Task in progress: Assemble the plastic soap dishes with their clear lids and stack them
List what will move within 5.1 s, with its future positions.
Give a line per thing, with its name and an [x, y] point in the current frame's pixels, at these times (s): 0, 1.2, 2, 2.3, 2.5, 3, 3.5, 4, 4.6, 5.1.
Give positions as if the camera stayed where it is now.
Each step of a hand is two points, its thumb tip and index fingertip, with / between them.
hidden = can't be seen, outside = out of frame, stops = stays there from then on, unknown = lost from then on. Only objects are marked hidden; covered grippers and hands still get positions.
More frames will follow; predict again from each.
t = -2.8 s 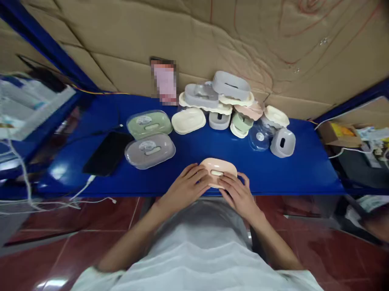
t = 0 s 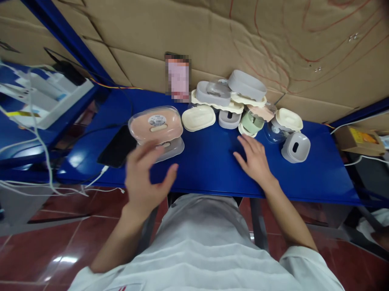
green soap dish: [252, 123] [222, 169] [216, 165] [215, 164] [216, 165] [215, 165] [214, 166] [191, 171] [169, 166] [169, 166]
clear lid with sticker: hidden [257, 117] [254, 116] [255, 117] [269, 118] [228, 154] [216, 163] [192, 168] [170, 162] [169, 163]
pink soap dish: [263, 112] [263, 112] [263, 112] [263, 112] [263, 112] [263, 112] [263, 112] [263, 112] [255, 148] [228, 164]
left hand: [175, 164]/[163, 144] [213, 180]/[218, 172] [208, 178]/[212, 170] [208, 178]/[213, 171] [209, 179]/[214, 170] [211, 180]/[206, 148] [211, 180]/[211, 154] [188, 184]/[182, 162] [165, 180]/[156, 157] [216, 190]/[224, 178]
right hand: [235, 153]/[237, 137] [226, 192]/[223, 177] [258, 119]/[261, 107] [255, 122]/[264, 106] [265, 117]/[268, 109] [237, 169]/[239, 156] [226, 179]/[221, 165] [230, 176]/[235, 158] [254, 166]/[262, 148] [240, 175]/[235, 162]

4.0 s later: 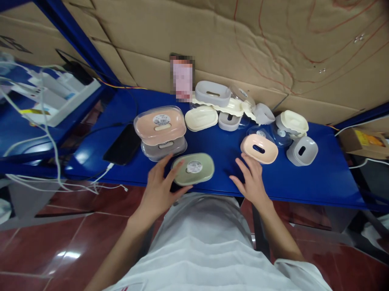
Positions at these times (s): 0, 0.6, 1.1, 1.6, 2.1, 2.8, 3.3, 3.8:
green soap dish: [193, 170] [172, 164] stops
clear lid with sticker: [194, 167] [172, 161] stops
pink soap dish: [260, 149] [258, 148] [227, 163] [226, 165] [225, 166] [227, 168] [228, 158] [219, 143]
cream soap dish base: [294, 122] [294, 122] [294, 122] [294, 122] [294, 122] [302, 108] [264, 138] [231, 163]
clear lid with sticker: [261, 133] [261, 133] [261, 133] [261, 133] [261, 133] [261, 133] [261, 133] [262, 144]
left hand: [189, 183]/[184, 161] [167, 178]/[158, 156] [217, 189]/[225, 178] [218, 182]/[225, 175] [218, 182]/[225, 175] [216, 183]/[224, 179] [217, 177]/[226, 170] [217, 156]/[221, 149]
right hand: [231, 176]/[237, 158] [255, 166]/[264, 149] [241, 175]/[236, 162] [263, 127]/[265, 115] [251, 115]/[256, 99] [288, 121]/[288, 116] [229, 179]/[222, 174] [259, 159]/[265, 148]

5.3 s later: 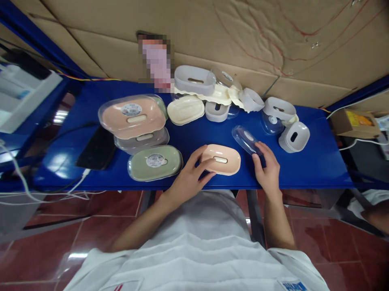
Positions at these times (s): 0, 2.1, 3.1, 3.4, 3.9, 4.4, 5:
green soap dish: [155, 164] [149, 175] [138, 164] stops
clear lid with sticker: [156, 161] [146, 173] [134, 163] [136, 164] hidden hidden hidden
pink soap dish: [221, 160] [136, 157] [134, 144] stops
clear lid with sticker: [246, 140] [130, 153] [130, 140] stops
grey soap dish: [217, 111] [217, 111] [217, 111] [216, 118] [227, 132] [230, 143] [206, 153]
cream soap dish base: [186, 110] [186, 110] [186, 110] [186, 110] [186, 116] [205, 153] [205, 161]
left hand: [212, 172]/[216, 161] [157, 177]/[78, 171] [155, 163]/[94, 152] [191, 178]/[201, 174] [207, 138]/[211, 124] [198, 172]/[215, 164] [198, 171]/[203, 160]
right hand: [255, 155]/[255, 143] [183, 179]/[180, 151] [194, 162]/[183, 139] [216, 131]/[217, 114] [227, 137]/[230, 129] [235, 156]/[235, 149] [219, 169]/[208, 162]

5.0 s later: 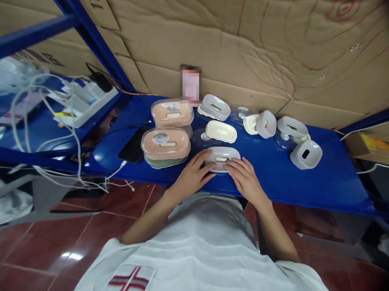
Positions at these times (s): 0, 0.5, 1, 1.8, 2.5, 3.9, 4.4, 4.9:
grey soap dish: [222, 159] [225, 161] [221, 161] [216, 166] [216, 166] [217, 160] [174, 100] [172, 104]
clear lid with sticker: [203, 137] [203, 137] [203, 137] [203, 137] [215, 157] [217, 155] [172, 91] [170, 96]
cream soap dish base: [221, 131] [221, 131] [221, 131] [236, 145] [251, 150] stops
left hand: [213, 174]/[218, 165] [211, 172]/[215, 160] [212, 174]/[217, 166] [207, 178]/[211, 171] [209, 177]/[205, 154] [208, 175]/[204, 153] [206, 175]/[210, 169] [207, 176]/[211, 171]
right hand: [232, 175]/[223, 167] [232, 174]/[226, 167] [229, 176]/[221, 171] [229, 147]/[226, 134] [231, 164]/[224, 152] [228, 172]/[224, 156] [183, 113]/[179, 91] [185, 118]/[181, 91]

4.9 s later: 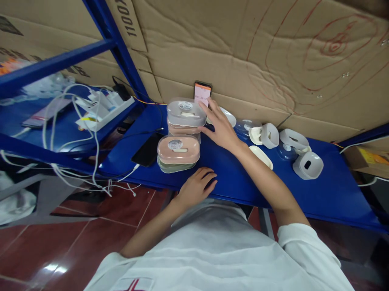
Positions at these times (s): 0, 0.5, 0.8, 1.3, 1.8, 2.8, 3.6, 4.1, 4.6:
cream soap dish base: [262, 157] [253, 157] [240, 162] [230, 166] [228, 169] [233, 175] [232, 184] hidden hidden
cream soap dish base: [255, 135] [255, 135] [255, 135] [245, 150] [230, 161] [238, 148] stops
grey soap dish: [270, 135] [270, 135] [270, 135] [270, 135] [270, 135] [260, 161] [231, 174] [231, 176] [234, 176]
clear lid with sticker: [287, 152] [287, 152] [287, 152] [287, 152] [287, 152] [287, 152] [288, 152] [265, 162] [236, 170]
left hand: [215, 181]/[218, 177] [218, 182]/[222, 173] [224, 178]/[233, 168] [218, 176]/[222, 172] [218, 175]/[221, 171] [217, 185]/[222, 179] [218, 185]/[224, 181] [218, 188]/[224, 182] [223, 189]/[228, 175]
right hand: [198, 127]/[197, 103] [251, 161]/[250, 156] [244, 146]/[240, 138] [243, 153]/[237, 144] [248, 155]/[246, 141] [267, 178]/[265, 169] [270, 161]/[279, 150] [263, 170]/[269, 163] [243, 186]/[244, 173]

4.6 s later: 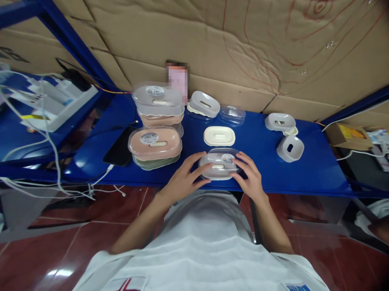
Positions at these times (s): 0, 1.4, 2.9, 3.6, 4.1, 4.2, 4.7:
cream soap dish base: [219, 136] [219, 136] [213, 162] hidden hidden hidden hidden
grey soap dish: [218, 167] [256, 145] [269, 131] stops
clear lid with sticker: [221, 159] [256, 141] [271, 128] stops
grey soap dish: [205, 104] [205, 104] [241, 143] [216, 163] stops
clear lid with sticker: [233, 112] [233, 112] [233, 112] [233, 112] [236, 116] [238, 121] [216, 151]
clear lid with sticker: [233, 117] [233, 117] [233, 117] [233, 117] [235, 120] [237, 126] [232, 132]
left hand: [209, 180]/[213, 165] [207, 176]/[211, 166] [206, 175]/[213, 161] [206, 176]/[209, 172] [209, 177]/[208, 174] [209, 178]/[208, 174] [208, 177]/[211, 159]
right hand: [230, 175]/[229, 161] [260, 156]/[266, 143] [247, 160]/[243, 151] [223, 180]/[216, 174] [235, 127]/[237, 116] [235, 129]/[238, 117] [227, 167]/[224, 153]

